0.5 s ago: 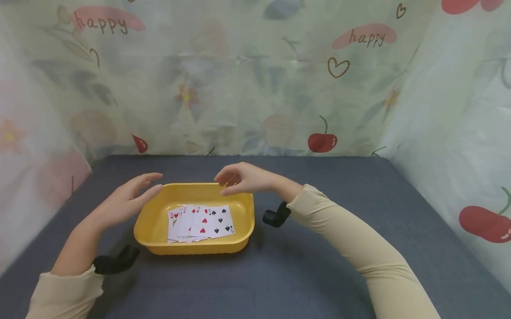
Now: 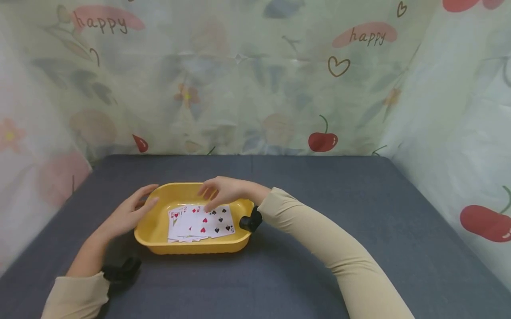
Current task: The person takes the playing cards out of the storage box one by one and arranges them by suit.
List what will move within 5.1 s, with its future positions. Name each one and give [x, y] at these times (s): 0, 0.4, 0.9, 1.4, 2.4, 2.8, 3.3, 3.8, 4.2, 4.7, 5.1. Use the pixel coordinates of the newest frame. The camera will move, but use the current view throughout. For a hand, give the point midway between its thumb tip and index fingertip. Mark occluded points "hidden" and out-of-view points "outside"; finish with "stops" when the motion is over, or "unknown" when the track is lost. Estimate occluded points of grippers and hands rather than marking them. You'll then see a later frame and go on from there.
five of spades playing card: [221, 220] [221, 220] [219, 221] [215, 227] [222, 180] [255, 166] [264, 175] [261, 177] [260, 181] stops
right hand: [204, 201] [206, 206] [211, 216] [206, 219] [225, 170] [255, 160] [264, 166] [263, 168] [265, 170] [246, 160] [214, 176]

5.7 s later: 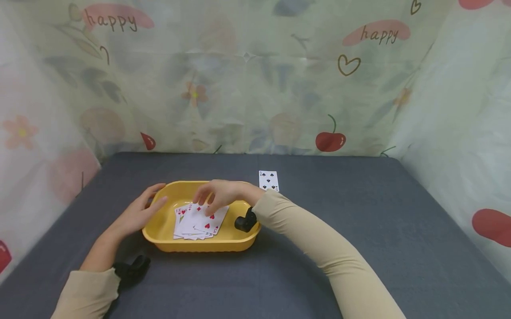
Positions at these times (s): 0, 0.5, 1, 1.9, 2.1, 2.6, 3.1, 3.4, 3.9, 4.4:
three of hearts playing card: [212, 218] [211, 218] [209, 219] [213, 210] [217, 201] [244, 175] [276, 170] [289, 172] [293, 177] [293, 180]
right hand: [203, 207] [207, 218] [212, 220] [213, 197] [219, 188] [251, 164] [282, 163] [295, 166] [300, 171] [300, 174]

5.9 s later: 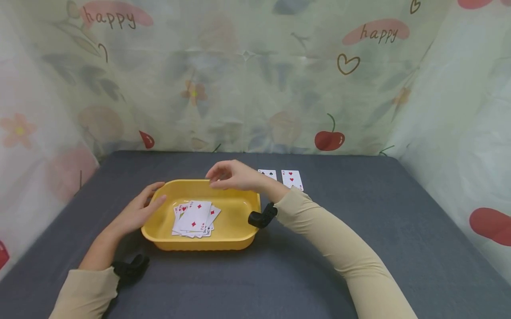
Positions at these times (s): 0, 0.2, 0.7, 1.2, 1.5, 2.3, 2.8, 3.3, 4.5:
two of diamonds playing card: [196, 216] [196, 216] [196, 216] [196, 216] [195, 218] [192, 223] [196, 211] [221, 189] [308, 171]
right hand: [212, 183] [204, 188] [198, 200] [198, 206] [198, 210] [195, 209] [200, 194] [226, 173] [305, 161]

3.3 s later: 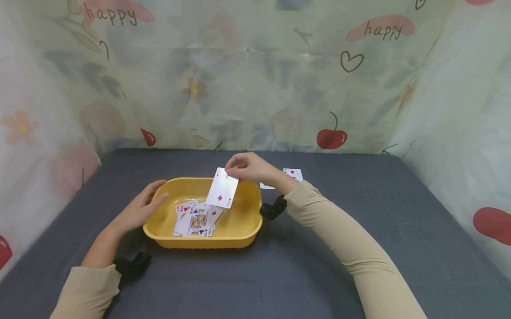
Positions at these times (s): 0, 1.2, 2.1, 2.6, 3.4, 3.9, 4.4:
two of diamonds playing card: [223, 188] [310, 170] [318, 176] [318, 177] stops
right hand: [228, 172] [307, 160] [317, 167] [316, 169] [311, 164] [268, 162] [223, 173]

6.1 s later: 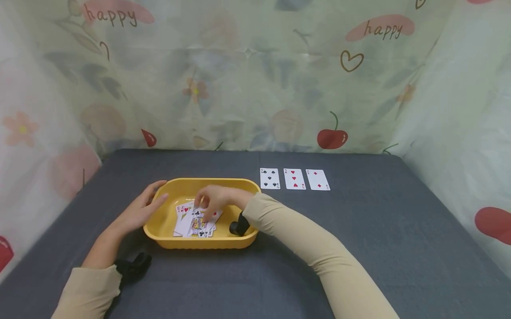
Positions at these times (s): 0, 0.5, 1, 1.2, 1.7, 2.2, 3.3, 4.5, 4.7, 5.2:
king of clubs playing card: [199, 222] [199, 222] [197, 215] [204, 207] [233, 183] [289, 169] [344, 176] [341, 180] stops
right hand: [203, 212] [202, 212] [199, 198] [205, 186] [237, 168] [287, 161] [340, 170] [337, 168] [326, 163] [279, 162]

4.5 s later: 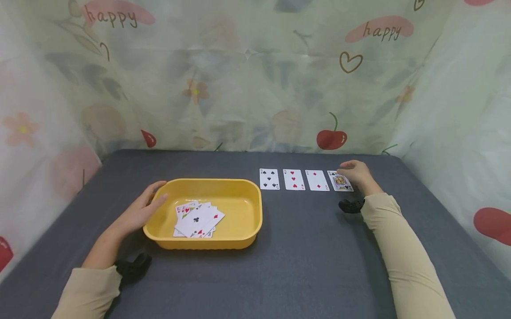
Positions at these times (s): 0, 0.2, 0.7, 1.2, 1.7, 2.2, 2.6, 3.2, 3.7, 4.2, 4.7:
ace of clubs playing card: [196, 220] [196, 220] [196, 220] [196, 220] [196, 220] [196, 220] [197, 219] [201, 222] [202, 204] [224, 188] [259, 181]
right hand: [337, 169] [325, 164] [279, 162] [225, 178] [195, 195] [192, 206] [196, 218] [201, 216] [199, 193] [222, 175] [258, 170]

